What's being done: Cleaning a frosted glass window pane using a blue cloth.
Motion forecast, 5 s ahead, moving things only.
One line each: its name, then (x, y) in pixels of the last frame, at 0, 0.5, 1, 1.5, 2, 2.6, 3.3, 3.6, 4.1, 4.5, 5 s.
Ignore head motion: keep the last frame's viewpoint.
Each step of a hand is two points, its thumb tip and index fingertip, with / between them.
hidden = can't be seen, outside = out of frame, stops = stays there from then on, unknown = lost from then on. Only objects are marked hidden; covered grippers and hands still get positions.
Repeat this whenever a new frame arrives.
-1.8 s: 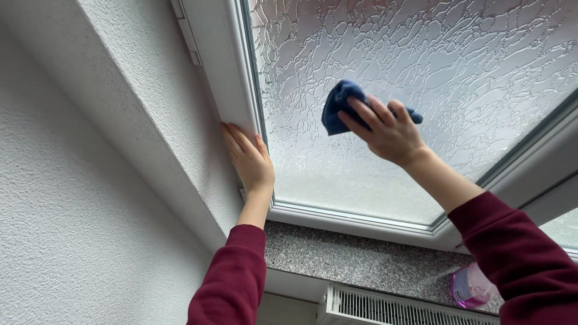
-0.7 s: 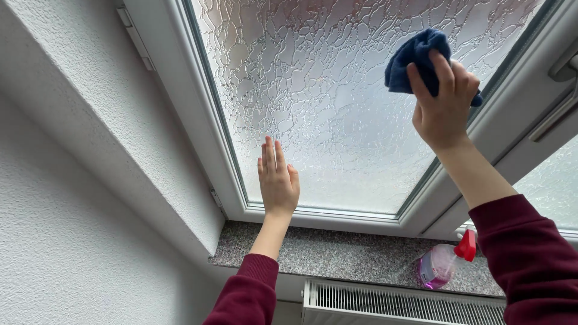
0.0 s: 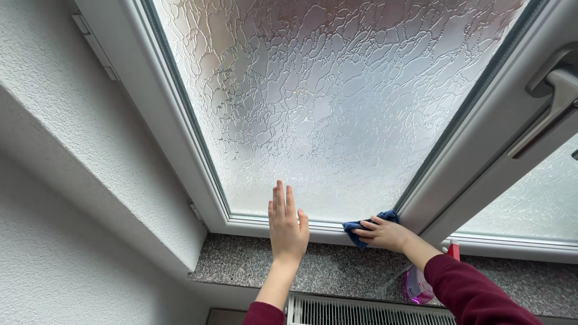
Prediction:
blue cloth: (368, 228) (455, 39) (310, 128) outside (320, 64) outside outside outside (233, 172) (247, 89) outside
left hand: (299, 211)/(290, 186) (299, 179)/(290, 152) (221, 103)/(198, 62) outside outside outside (130, 5)/outside (121, 7)/outside (128, 4)/outside (127, 1)/outside (131, 6)/outside
right hand: (375, 241)/(361, 239) (452, 67)/(445, 36) (323, 141)/(290, 141) outside (330, 83)/(296, 79) outside outside outside (234, 178)/(221, 176) (267, 97)/(234, 100) outside

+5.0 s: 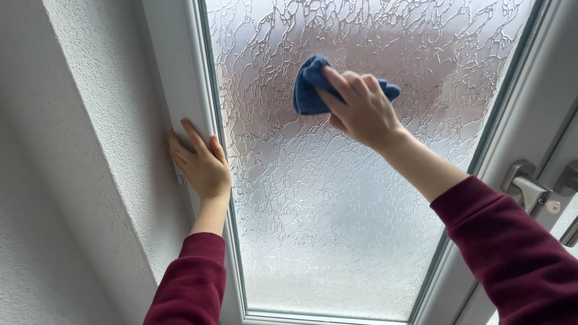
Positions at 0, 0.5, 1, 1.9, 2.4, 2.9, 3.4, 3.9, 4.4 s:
blue cloth: (330, 88) (338, 261) (417, 19) (408, 151) (438, 110) (408, 263) (502, 14) (368, 190) (349, 159)
right hand: (332, 111)/(322, 91) (345, 268)/(329, 273) (409, 36)/(401, 15) (427, 155)/(394, 152) (447, 122)/(422, 107) (414, 271)/(401, 272) (500, 44)/(497, 9) (371, 199)/(348, 197) (360, 171)/(336, 169)

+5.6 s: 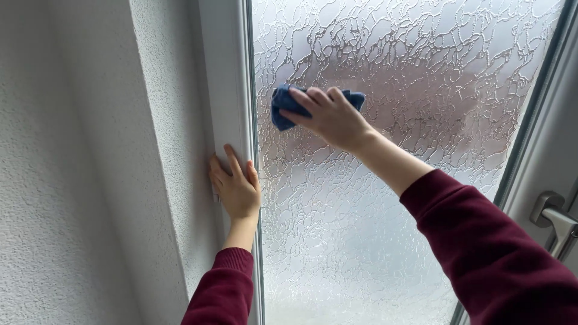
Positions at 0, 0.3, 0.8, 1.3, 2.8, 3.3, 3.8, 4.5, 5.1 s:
blue cloth: (305, 106) (286, 65) (280, 232) outside (433, 160) (425, 240) (440, 257) (402, 164) (463, 135)
right hand: (312, 118)/(290, 113) (292, 77)/(265, 66) (271, 242)/(263, 237) outside (431, 166)/(420, 171) (430, 245)/(413, 250) (435, 264)/(431, 263) (402, 177)/(385, 171) (472, 148)/(447, 138)

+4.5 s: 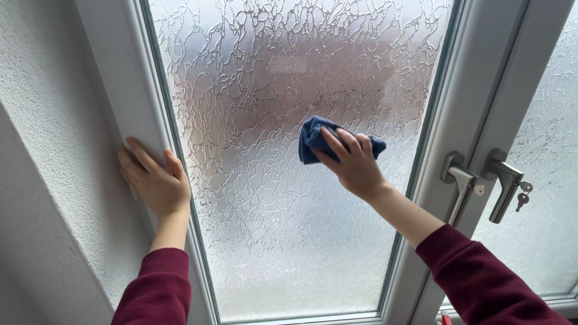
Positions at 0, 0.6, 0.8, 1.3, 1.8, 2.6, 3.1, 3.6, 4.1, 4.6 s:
blue cloth: (331, 141) (383, 108) (405, 11) (288, 189) (265, 127) (243, 249) (215, 72) (204, 171) (230, 279) (266, 244)
left hand: (168, 151)/(129, 139) (170, 152)/(133, 139) (169, 152)/(132, 140) (163, 151)/(127, 140) (167, 153)/(130, 140) (167, 152)/(129, 139) (166, 154)/(130, 141) (154, 158)/(125, 141) (162, 154)/(125, 143) (159, 157)/(123, 144)
right hand: (333, 154)/(316, 149) (392, 120)/(370, 112) (401, 31)/outside (289, 197)/(271, 197) (268, 138)/(252, 137) (237, 258)/(234, 258) (219, 87)/(200, 80) (192, 184)/(190, 178) (229, 291)/(218, 283) (270, 252)/(257, 250)

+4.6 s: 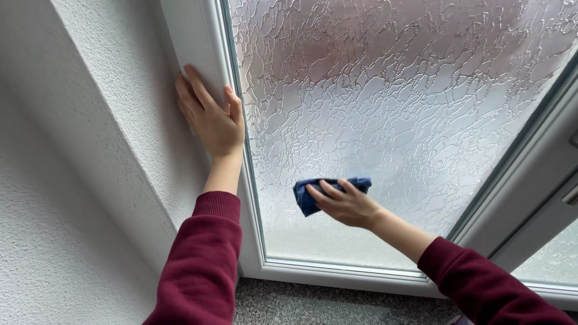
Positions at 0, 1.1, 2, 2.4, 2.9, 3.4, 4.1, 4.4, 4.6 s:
blue cloth: (325, 193) (389, 197) (420, 251) (490, 120) (515, 39) (433, 200) outside (376, 158) (374, 180)
left hand: (225, 88)/(188, 70) (230, 88)/(188, 68) (229, 86)/(193, 66) (232, 87)/(197, 67) stops
right hand: (329, 202)/(315, 198) (394, 206)/(385, 208) (428, 259)/(410, 259) (490, 129)/(479, 112) (483, 63)/(488, 29) (427, 209)/(421, 208) outside (373, 167)/(357, 167) (376, 184)/(362, 191)

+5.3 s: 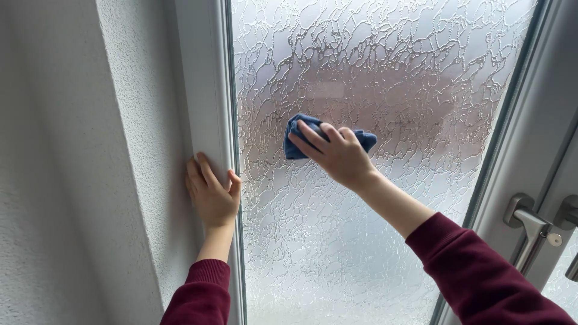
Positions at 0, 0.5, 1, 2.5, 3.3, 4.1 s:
blue cloth: (319, 138) (307, 247) (264, 92) outside outside outside
left hand: (228, 172)/(200, 156) (228, 172)/(201, 157) (229, 174)/(199, 157) (232, 214)/(212, 200) outside outside/(384, 312)
right hand: (320, 144)/(294, 135) (306, 256)/(285, 258) (262, 99)/(238, 84) outside outside outside

